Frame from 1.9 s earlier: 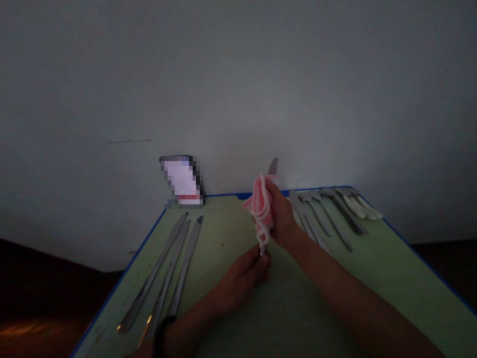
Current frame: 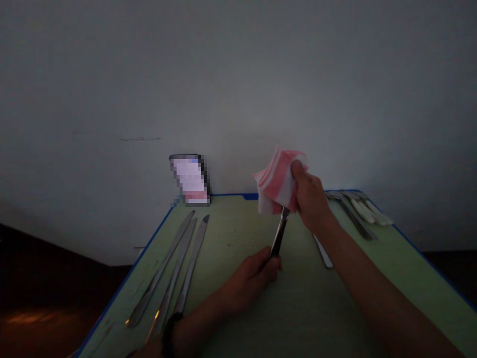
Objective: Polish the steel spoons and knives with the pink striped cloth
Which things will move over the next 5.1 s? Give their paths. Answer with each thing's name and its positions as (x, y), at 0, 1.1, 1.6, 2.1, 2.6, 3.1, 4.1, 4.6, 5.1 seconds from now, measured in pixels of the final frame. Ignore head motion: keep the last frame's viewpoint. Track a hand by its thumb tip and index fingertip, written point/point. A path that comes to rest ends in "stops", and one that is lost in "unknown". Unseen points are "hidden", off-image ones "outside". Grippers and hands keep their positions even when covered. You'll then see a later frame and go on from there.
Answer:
pink striped cloth: (277, 180) (289, 177) (268, 188) (262, 194) (272, 214) (266, 250) (276, 231) (277, 236) (279, 245)
steel table knife: (285, 213) (292, 216) (277, 216) (273, 215) (284, 202) (270, 223) (234, 203) (239, 203) (237, 207)
left hand: (279, 263)/(279, 273) (281, 266)/(282, 278) (275, 256)/(275, 268) (275, 254)/(281, 255) (241, 221)/(245, 225) (237, 210)/(240, 214) (195, 187)/(195, 187) stops
right hand: (295, 164)/(294, 188) (311, 158)/(304, 177) (287, 171)/(283, 193) (273, 181)/(271, 196) (270, 202)/(279, 215) (256, 236)/(271, 244) (278, 210)/(265, 208) (264, 225)/(269, 224) (259, 225)/(273, 229)

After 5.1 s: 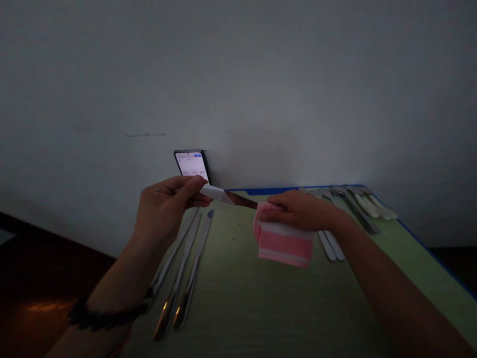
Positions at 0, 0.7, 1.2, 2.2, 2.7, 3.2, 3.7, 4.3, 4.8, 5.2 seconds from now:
pink striped cloth: (283, 238) (295, 234) (302, 236) (293, 238) (293, 241) (282, 256) (283, 194) (261, 196) (300, 172) (296, 170)
steel table knife: (242, 201) (249, 201) (257, 204) (271, 213) (269, 216) (285, 231) (299, 208) (271, 219) (297, 221) (292, 217)
left hand: (203, 181)/(203, 182) (206, 184)/(207, 188) (212, 189)/(211, 193) (236, 203)/(235, 206) (232, 214)/(232, 212) (252, 226)/(247, 229) (266, 241)/(260, 249) (277, 248)/(281, 264) (292, 265)/(287, 286) (287, 259)/(283, 278)
right hand: (263, 218)/(277, 222) (274, 212)/(291, 221) (281, 215)/(293, 223) (267, 217)/(280, 225) (266, 221)/(282, 228) (255, 233)/(269, 237) (284, 165)/(278, 181) (267, 183)/(262, 188) (313, 163)/(303, 164) (313, 161)/(300, 174)

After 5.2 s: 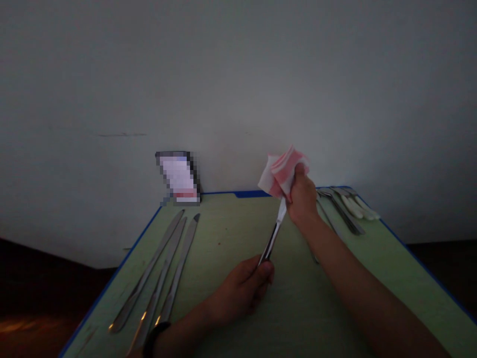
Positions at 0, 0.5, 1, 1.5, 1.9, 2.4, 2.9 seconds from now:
pink striped cloth: (282, 172) (232, 211) (252, 196) (232, 213) (232, 219) (238, 225) (239, 231)
steel table knife: (279, 221) (250, 220) (263, 209) (250, 206) (253, 212) (254, 219) (252, 228)
left hand: (272, 264)/(268, 284) (260, 249)/(257, 265) (259, 248)/(262, 266) (250, 244)/(250, 262) (252, 248)/(251, 266) (253, 253)/(252, 275) (259, 256)/(258, 278)
right hand: (299, 163)/(287, 176) (249, 193)/(243, 213) (264, 183)/(251, 193) (248, 198)/(237, 210) (249, 205)/(238, 213) (251, 209)/(243, 221) (251, 219)/(242, 230)

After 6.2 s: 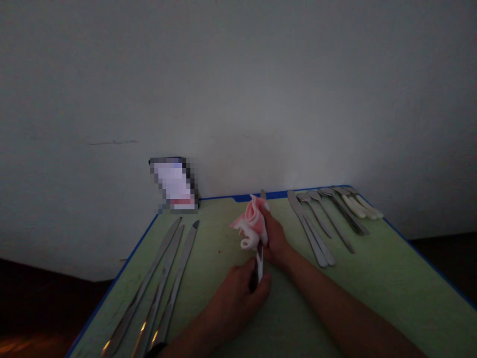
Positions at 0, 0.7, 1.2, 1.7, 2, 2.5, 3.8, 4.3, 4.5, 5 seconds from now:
pink striped cloth: (251, 221) (271, 210) (239, 238) (258, 216) (259, 213) (266, 215) (265, 216) (261, 217) (259, 218) (256, 219)
steel table knife: (261, 244) (269, 250) (253, 238) (267, 254) (266, 253) (265, 251) (267, 254) (266, 255) stops
left hand: (267, 275)/(262, 284) (266, 300)/(259, 314) unknown
right hand: (262, 203)/(253, 215) (277, 196)/(269, 204) (250, 218)/(243, 233) (267, 204)/(257, 207) (268, 201)/(257, 206) (268, 204)/(262, 211) (269, 204)/(259, 213) (264, 205)/(255, 215) stops

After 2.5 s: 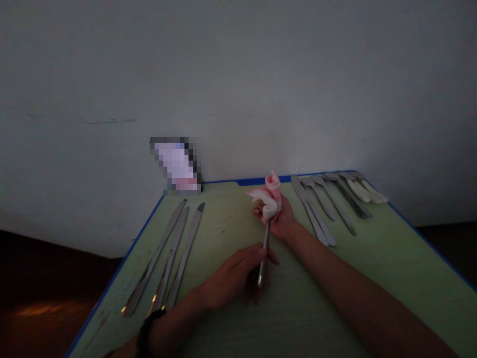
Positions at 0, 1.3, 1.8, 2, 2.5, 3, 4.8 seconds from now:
pink striped cloth: (268, 197) (267, 198) (263, 199) (262, 199) (259, 200) (256, 202) hidden
steel table knife: (268, 231) (269, 233) (269, 234) (268, 235) (267, 237) (266, 236) (275, 218)
left hand: (266, 250)/(276, 267) (272, 257)/(265, 277) (271, 258)/(267, 278) (271, 264)/(269, 276) (272, 267)/(267, 278) (272, 262)/(266, 281) (265, 244)/(262, 265)
right hand: (270, 186)/(264, 193) (272, 187)/(262, 194) (267, 187)/(258, 197) (265, 189)/(259, 197) (263, 185)/(257, 196) (263, 183)/(252, 192) unknown

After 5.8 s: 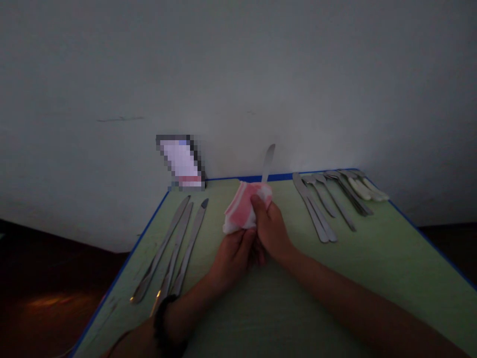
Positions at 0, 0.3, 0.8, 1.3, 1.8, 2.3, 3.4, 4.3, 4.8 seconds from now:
pink striped cloth: (244, 206) (250, 204) (268, 186) (285, 177) (245, 209) (271, 182) (266, 193) (263, 190) (261, 189)
steel table knife: (262, 197) (265, 196) (270, 211) (280, 211) (258, 214) (270, 213) (268, 215) (271, 208) (266, 203)
left hand: (257, 229)/(261, 253) (264, 238)/(262, 264) (266, 237)/(269, 256) (270, 240)/(265, 264) (258, 228)/(256, 248) (266, 234)/(261, 258) (266, 237)/(266, 248) (265, 237)/(275, 242) (262, 240)/(268, 250)
right hand: (257, 197)/(253, 211) (266, 188)/(259, 205) (283, 176)/(272, 190) (301, 164)/(292, 184) (260, 198)/(254, 219) (285, 172)/(283, 196) (282, 176)/(273, 197) unknown

